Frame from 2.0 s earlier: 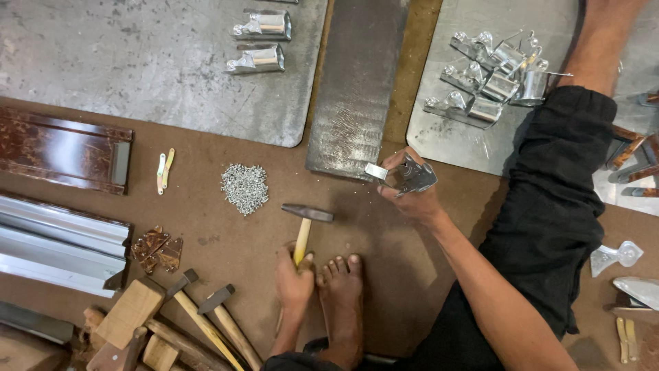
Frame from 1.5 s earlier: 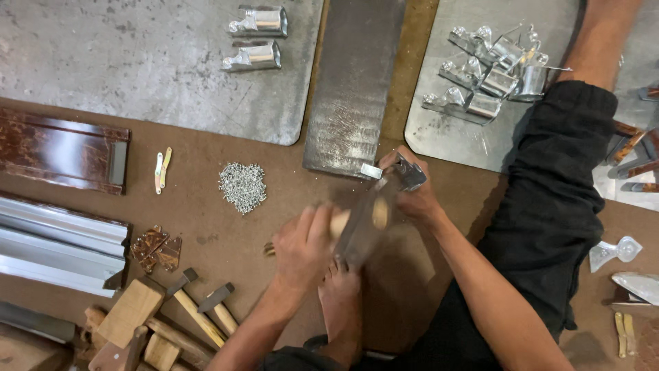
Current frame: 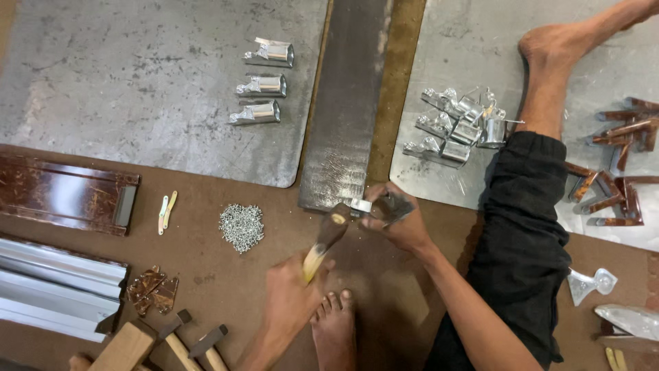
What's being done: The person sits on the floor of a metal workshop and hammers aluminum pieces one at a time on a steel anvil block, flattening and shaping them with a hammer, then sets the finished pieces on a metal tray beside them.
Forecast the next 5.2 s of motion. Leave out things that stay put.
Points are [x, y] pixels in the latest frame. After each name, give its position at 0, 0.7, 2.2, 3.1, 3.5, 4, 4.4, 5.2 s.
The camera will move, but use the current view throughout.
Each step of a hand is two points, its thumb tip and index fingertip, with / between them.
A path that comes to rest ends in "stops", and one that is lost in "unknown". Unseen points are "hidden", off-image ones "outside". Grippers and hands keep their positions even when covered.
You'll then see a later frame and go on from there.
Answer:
hammer with yellow wooden handle: [315, 258] [296, 265] [306, 263] [287, 290] stops
shiny aluminum tube bracket: [385, 207] [385, 200] [369, 199] [381, 302] stops
shiny aluminum tube bracket: [255, 113] [255, 113] [255, 113] [253, 120] [453, 217] [421, 262] [376, 286] [361, 278]
left hand: [331, 259]/[316, 260] [312, 280]/[296, 275] [328, 272]/[322, 283] [235, 234]/[231, 222] [351, 228]/[351, 223] [360, 216]/[358, 211] [338, 238]/[353, 237] [310, 239]/[329, 239]
right hand: [366, 219]/[372, 203] [373, 210]/[380, 188] [365, 221]/[371, 190] [241, 99]/[253, 102] [464, 218]/[449, 180] [401, 275]/[402, 232] [377, 278]/[360, 263] [346, 279]/[342, 264]

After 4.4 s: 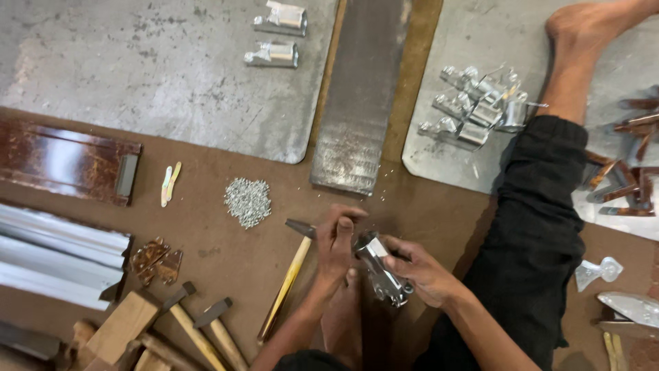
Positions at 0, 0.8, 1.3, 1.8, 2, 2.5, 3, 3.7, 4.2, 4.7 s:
hammer with yellow wooden handle: [292, 271] [292, 271] [299, 260] [336, 265] [331, 228] [340, 232] [335, 229] [336, 239] [309, 262] [342, 229]
shiny aluminum tube bracket: [382, 266] [366, 258] [381, 223] [375, 210] [377, 212] [377, 228] [376, 225] [375, 214] [386, 227] [378, 218]
left hand: [349, 216]/[363, 217] [319, 216]/[337, 217] [299, 281]/[292, 278] [323, 255]/[317, 235] [325, 252]/[321, 225] [343, 261]/[333, 235] [324, 263]/[325, 238] [331, 238]/[326, 237] [324, 270]/[318, 274] [327, 241]/[325, 230]
right hand: [387, 258]/[368, 243] [355, 258]/[350, 243] [372, 219]/[370, 215] [370, 212]/[368, 207] [367, 213]/[366, 205] [365, 213]/[363, 202] [366, 211]/[368, 203] [368, 212]/[369, 206] [384, 241]/[381, 212] [365, 221]/[372, 211]

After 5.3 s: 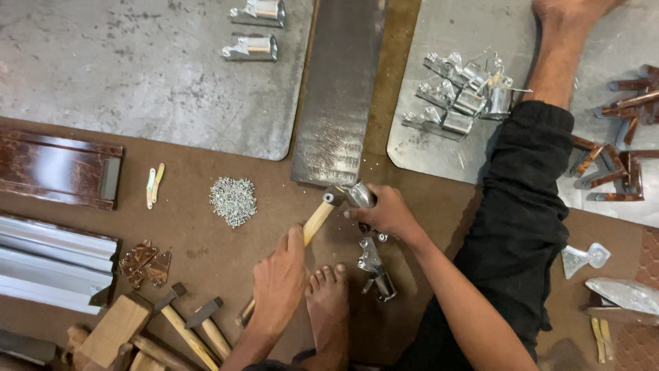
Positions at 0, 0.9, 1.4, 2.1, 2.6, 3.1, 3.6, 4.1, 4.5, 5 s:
hammer with yellow wooden handle: [310, 229] [278, 249] [278, 249] [278, 249] [292, 253] [300, 256] [312, 220] [315, 237] [321, 249] [307, 269]
shiny aluminum tube bracket: [364, 206] [367, 234] [356, 233] [378, 188] [405, 188] [386, 188] [382, 190] [379, 187] [378, 185] [375, 180]
left hand: [297, 261]/[297, 237] [359, 255]/[355, 240] [325, 255]/[328, 241] [228, 212]/[227, 207] [343, 198]/[338, 182] [299, 282]/[286, 265] [302, 250]/[298, 228] [305, 257]/[297, 234] [298, 257]/[297, 237] [312, 267]/[301, 260]
right hand: [347, 213]/[360, 205] [382, 215]/[358, 219] [348, 255]/[348, 224] [351, 202]/[363, 183] [372, 201]/[383, 184] [362, 205]/[368, 186] [360, 203]/[366, 182] [364, 193]/[367, 181] [360, 199]/[365, 178] [362, 202]/[366, 182]

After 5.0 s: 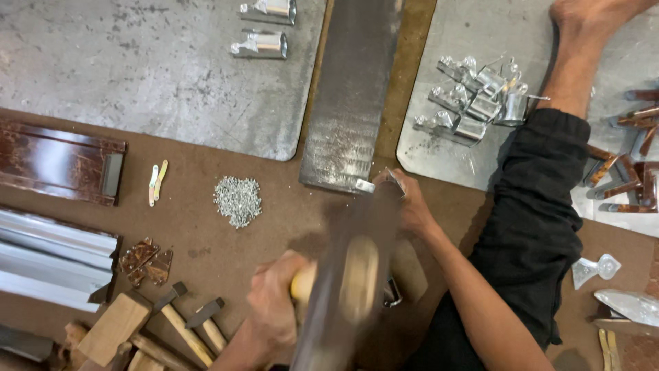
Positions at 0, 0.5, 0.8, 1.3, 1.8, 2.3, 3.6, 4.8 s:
hammer with yellow wooden handle: [319, 280] [306, 243] [302, 221] [339, 209] [303, 238] [288, 268] [288, 268] [291, 260]
shiny aluminum tube bracket: [383, 184] [376, 166] [375, 170] [389, 166] [391, 188] [428, 218] stops
shiny aluminum tube bracket: [259, 44] [259, 44] [259, 44] [259, 44] [259, 44] [259, 44] [400, 268] [372, 224]
left hand: [321, 276]/[309, 268] [304, 266]/[295, 251] [310, 244]/[295, 240] [332, 237]/[323, 224] [311, 261]/[300, 245] [246, 209]/[245, 195] [356, 209]/[351, 199] [295, 275]/[285, 266]
right hand: [369, 206]/[374, 186] [355, 192]/[359, 169] [355, 197]/[366, 168] [365, 183]/[376, 152] [385, 220]/[397, 186] [263, 87]/[255, 59] [408, 257]/[392, 235] [362, 219]/[367, 220]

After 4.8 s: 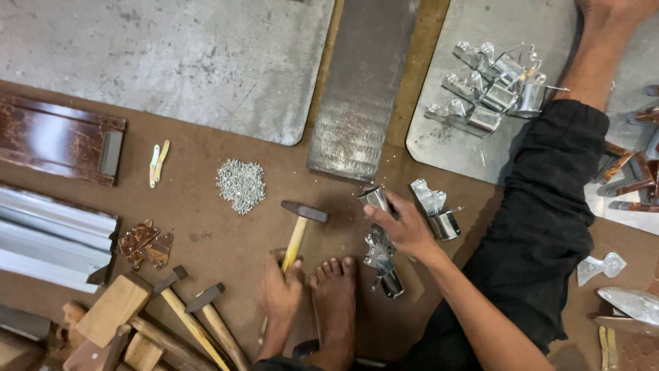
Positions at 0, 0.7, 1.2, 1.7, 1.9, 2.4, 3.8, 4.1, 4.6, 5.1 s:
hammer with yellow wooden handle: [293, 247] [331, 211] [330, 212] [331, 210] [310, 244] [307, 300] [288, 260] stops
shiny aluminum tube bracket: [377, 214] [376, 199] [374, 199] [371, 197] [371, 196] [370, 193] [388, 218] [379, 220] [368, 254] [412, 182]
left hand: [297, 262]/[287, 253] [318, 229]/[320, 201] [322, 229]/[316, 208] [320, 229]/[314, 211] [321, 272]/[320, 254] [339, 231]/[320, 246] [368, 241]/[366, 221] [356, 245]/[356, 223] [345, 256]/[347, 249] [240, 178]/[242, 168]
right hand: [369, 208]/[373, 210] [369, 197]/[368, 190] [366, 197]/[367, 191] [363, 196]/[365, 191] [367, 197]/[366, 189] [363, 195]/[366, 189] [362, 227]/[377, 201] [392, 211]/[379, 201] [357, 276]/[357, 236] [387, 206]/[398, 184]

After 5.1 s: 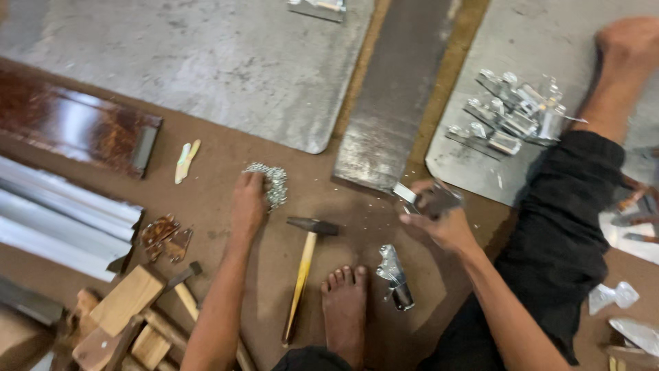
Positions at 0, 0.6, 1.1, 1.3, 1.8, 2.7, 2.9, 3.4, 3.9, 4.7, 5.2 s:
hammer with yellow wooden handle: [304, 268] [304, 268] [304, 268] [304, 268] [303, 257] [358, 216] [365, 234] [347, 235] [333, 226] [381, 218] [346, 217]
shiny aluminum tube bracket: [427, 200] [416, 194] [434, 195] [436, 193] [416, 197] [411, 194] [416, 193] [427, 187] [400, 181] [414, 181] [402, 165]
left hand: [263, 183]/[266, 173] [262, 199]/[266, 191] [378, 196]/[378, 191] [376, 198]/[374, 180] [311, 269]/[298, 260] [340, 233]/[339, 216] [351, 269]/[354, 241] [352, 248]/[337, 239] [349, 241]/[332, 246] [366, 230]/[357, 221] [347, 241]/[332, 209]
right hand: [403, 220]/[415, 200] [384, 204]/[399, 188] [398, 205]/[411, 191] [401, 204]/[415, 190] [389, 211]/[400, 195] [394, 207]/[397, 191] [394, 204]/[398, 190] [390, 206]/[401, 182] [383, 201]/[392, 177] [394, 192]/[407, 165] [416, 196]/[424, 141]

